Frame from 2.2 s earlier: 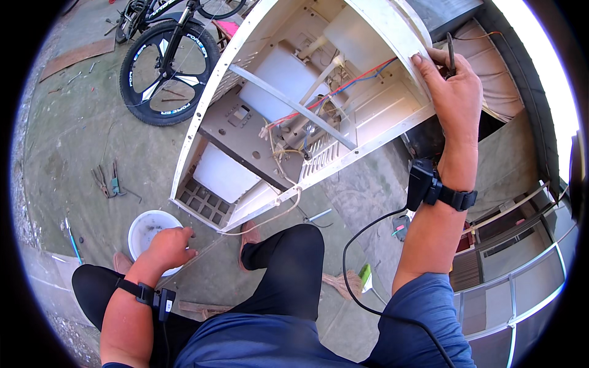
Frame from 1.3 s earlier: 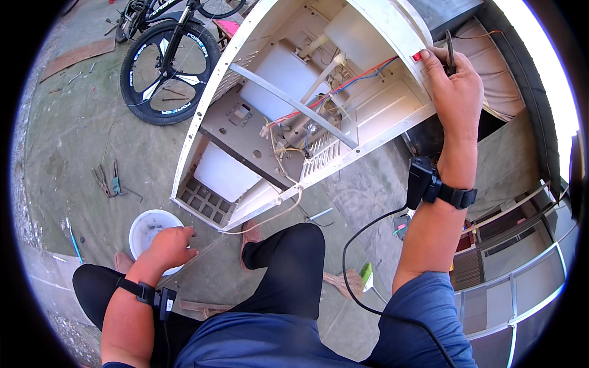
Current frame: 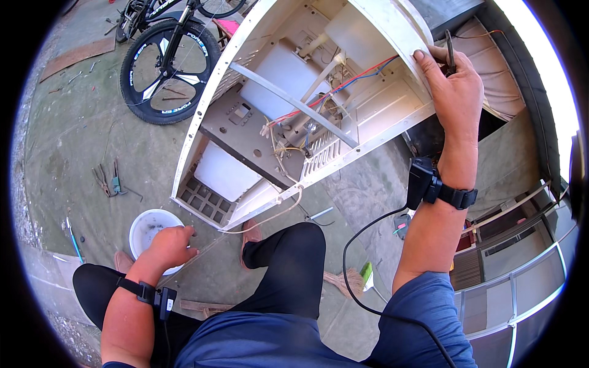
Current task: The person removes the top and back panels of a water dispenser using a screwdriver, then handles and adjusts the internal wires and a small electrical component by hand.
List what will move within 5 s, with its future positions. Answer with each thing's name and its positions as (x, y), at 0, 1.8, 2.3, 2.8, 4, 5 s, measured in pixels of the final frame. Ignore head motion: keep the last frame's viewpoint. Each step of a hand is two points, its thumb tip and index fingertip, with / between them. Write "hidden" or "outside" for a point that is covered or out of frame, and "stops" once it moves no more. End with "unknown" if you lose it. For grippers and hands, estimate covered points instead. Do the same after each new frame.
left hand: (194, 253)/(190, 237) (195, 253)/(191, 237) (195, 253)/(192, 238) (195, 253)/(192, 237) (196, 253)/(192, 237) (197, 141)/(190, 129)

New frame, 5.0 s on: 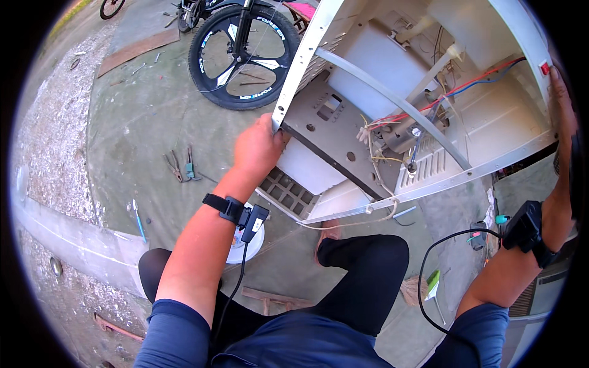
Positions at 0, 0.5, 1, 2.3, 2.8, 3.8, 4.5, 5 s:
left hand: (279, 134)/(270, 120) (268, 131)/(263, 122) (272, 140)/(259, 127) (322, 142)/(325, 145) (287, 175)/(288, 177) (280, 215)/(279, 209) stops

